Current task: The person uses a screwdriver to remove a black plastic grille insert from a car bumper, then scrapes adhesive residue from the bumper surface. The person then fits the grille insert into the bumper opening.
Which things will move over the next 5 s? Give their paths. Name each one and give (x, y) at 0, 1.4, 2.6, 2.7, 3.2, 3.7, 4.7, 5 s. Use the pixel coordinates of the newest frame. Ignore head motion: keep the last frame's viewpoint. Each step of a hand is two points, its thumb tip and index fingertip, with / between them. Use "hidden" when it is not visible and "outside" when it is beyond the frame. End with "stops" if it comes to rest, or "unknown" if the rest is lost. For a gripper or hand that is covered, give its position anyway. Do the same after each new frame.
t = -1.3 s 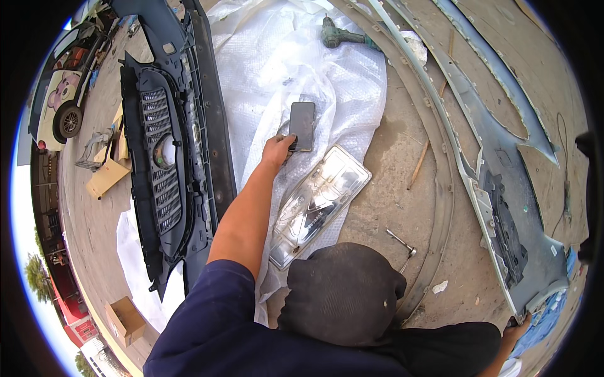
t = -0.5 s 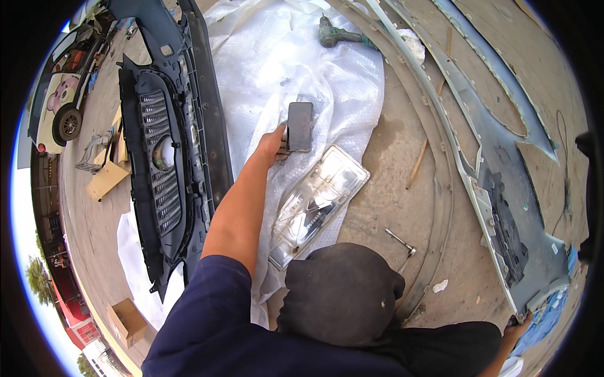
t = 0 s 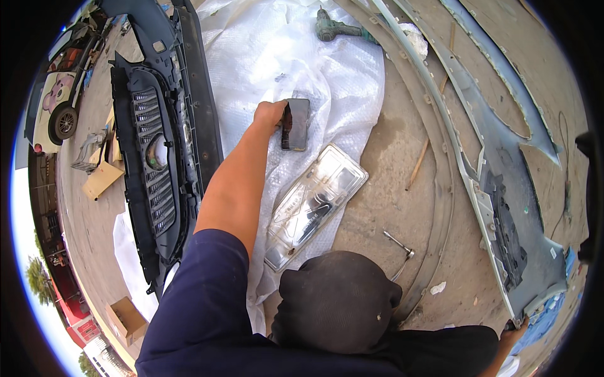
left hand: (287, 101)/(283, 113) (285, 129)/(284, 127) (287, 142)/(288, 133) (287, 143)/(289, 134) (287, 144)/(288, 134) (288, 140)/(290, 135) (291, 142)/(290, 135) (293, 141)/(290, 134)

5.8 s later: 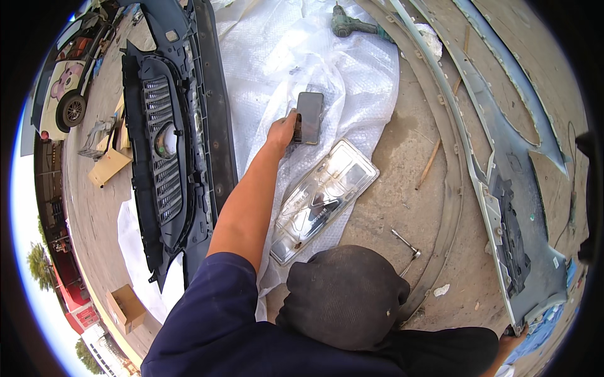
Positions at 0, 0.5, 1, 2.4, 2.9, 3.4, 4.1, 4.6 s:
grey car bumper cover: (501, 142) (501, 142) (513, 153) (508, 159) (493, 144) stops
black plastic grille insert: (511, 235) (511, 235) (503, 227) (490, 225) (479, 223) stops
black-handled screwdriver: hidden hidden (506, 327) (494, 337) (520, 346) (519, 321) (513, 311) (527, 280)
left hand: (295, 110)/(296, 122) (293, 108)/(298, 123) (274, 105)/(283, 119) (489, 301)/(499, 282) (480, 295)/(484, 284) (479, 294)/(480, 286) (482, 296)/(477, 288) (491, 291)/(478, 285)
right hand: (527, 325)/(526, 318) (524, 326)/(523, 320) (526, 316)/(524, 313) (517, 324)/(511, 320) (512, 356)/(514, 353) (517, 339)/(521, 330) (514, 326)/(516, 320) (521, 300)/(523, 300)

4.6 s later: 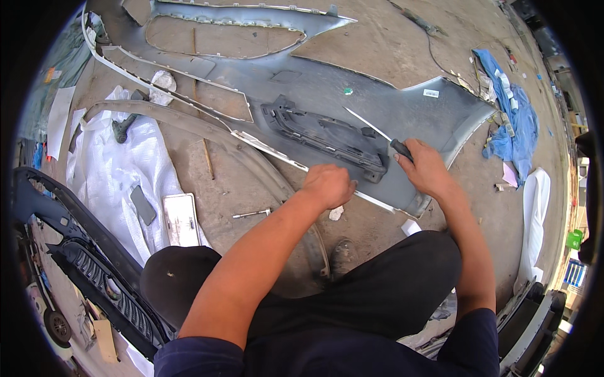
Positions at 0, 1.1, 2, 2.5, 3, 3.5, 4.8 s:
grey car bumper cover: (269, 77) (267, 86) (269, 85) (270, 86) (271, 86) (271, 87) (278, 93)
black plastic grille insert: (326, 138) (322, 147) (322, 147) (321, 147) (320, 147) (318, 150) (309, 165)
black-handled screwdriver: (383, 135) (363, 173) (358, 175) (356, 171) (353, 162) (343, 170) (329, 186)
left hand: (354, 183)/(336, 190) (296, 150)/(315, 160) (302, 148)/(317, 149) (304, 150)/(317, 151) (303, 151)/(318, 152) (301, 156)/(314, 159) (293, 171)/(304, 174)
right hand: (398, 156)/(407, 152) (375, 184)/(376, 187) (378, 185)/(373, 173) (377, 181)/(370, 168) (371, 168)/(366, 158) (360, 181)/(360, 176) (349, 194)/(347, 188)

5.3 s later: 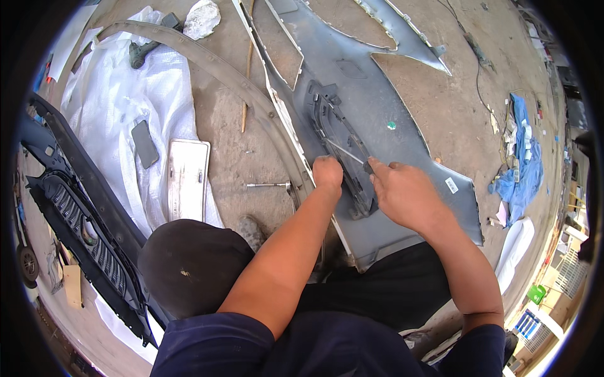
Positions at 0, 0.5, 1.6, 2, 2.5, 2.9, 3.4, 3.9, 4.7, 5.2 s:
black plastic grille insert: (342, 146) (348, 148) (347, 152) (350, 152) (351, 151) (344, 153) (335, 136) (331, 134) (330, 132) (338, 150)
black-handled screwdriver: (359, 160) (354, 150) (364, 139) (359, 144) (372, 125) (359, 124) (347, 126) (345, 129) (349, 124) (354, 122)
left hand: (330, 158)/(329, 158) (332, 145)/(324, 139) (340, 147)/(319, 145) (340, 142)/(320, 145) (333, 121)/(310, 114) (320, 86)/(304, 86) (327, 88)/(308, 81) (324, 86)/(316, 84) (344, 93)/(324, 88) (341, 91)/(322, 84)
right hand: (377, 180)/(376, 165) (367, 164)/(367, 152) (378, 141)/(370, 142) (373, 150)/(368, 145) (387, 136)/(385, 130) (374, 137)/(370, 131) (353, 150)/(355, 131) (346, 153)/(353, 137) (347, 148)/(352, 131) (363, 139)/(363, 134)

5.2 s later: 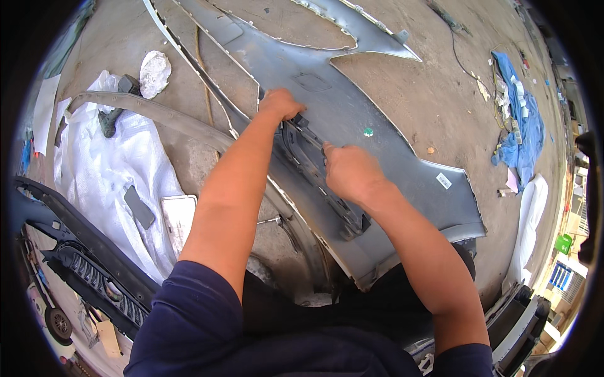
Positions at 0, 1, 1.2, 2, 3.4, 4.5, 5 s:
black-handled screwdriver: (319, 145) (310, 143) (308, 145) (309, 148) (311, 146) (307, 141) (327, 164)
right hand: (332, 162)/(333, 153) (321, 155)/(320, 148) (317, 157)/(318, 148) (321, 163)/(321, 153) (326, 159)/(318, 145) (319, 155)/(317, 155) (351, 181)/(347, 178)

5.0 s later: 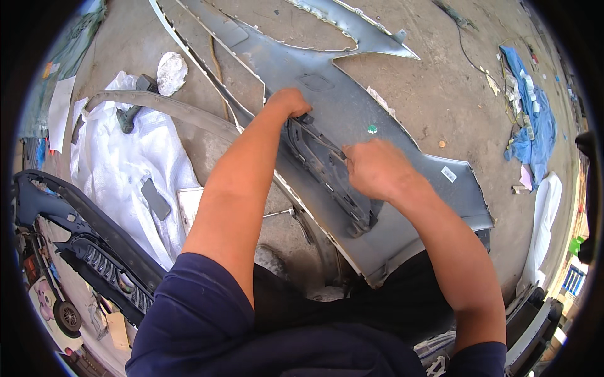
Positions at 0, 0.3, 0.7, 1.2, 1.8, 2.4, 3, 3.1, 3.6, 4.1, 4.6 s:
grey car bumper cover: (298, 78) (299, 78) (298, 79) (301, 80) (301, 83) (320, 69) (319, 95) stops
black plastic grille insert: (329, 170) (332, 167) (329, 171) (327, 170) (324, 170) (330, 164) (231, 121) (226, 121) (198, 138) (231, 156) (238, 101)
black-handled screwdriver: (336, 152) (349, 126) (328, 148) (331, 150) (324, 148) (336, 144) (361, 119) (359, 105) (343, 94) (301, 68) (316, 46)
left hand: (312, 107)/(293, 105) (310, 105)/(292, 104) (306, 107)/(288, 106) (308, 110)/(284, 107) (297, 111)/(269, 113) (317, 71)/(287, 84) (124, 41)/(142, 47) (103, 54)/(123, 50) (44, 115)/(61, 97) (112, 48)/(138, 39) (128, 35)/(175, 13)
right hand: (359, 167)/(355, 166) (368, 142)/(365, 140) (350, 154)/(347, 151) (354, 155)/(349, 151) (346, 153)/(342, 152) (354, 141)/(349, 138) (379, 128)/(378, 125) (370, 122)/(376, 123) (308, 141)/(295, 167) (287, 184)/(304, 165) (311, 137)/(336, 111)

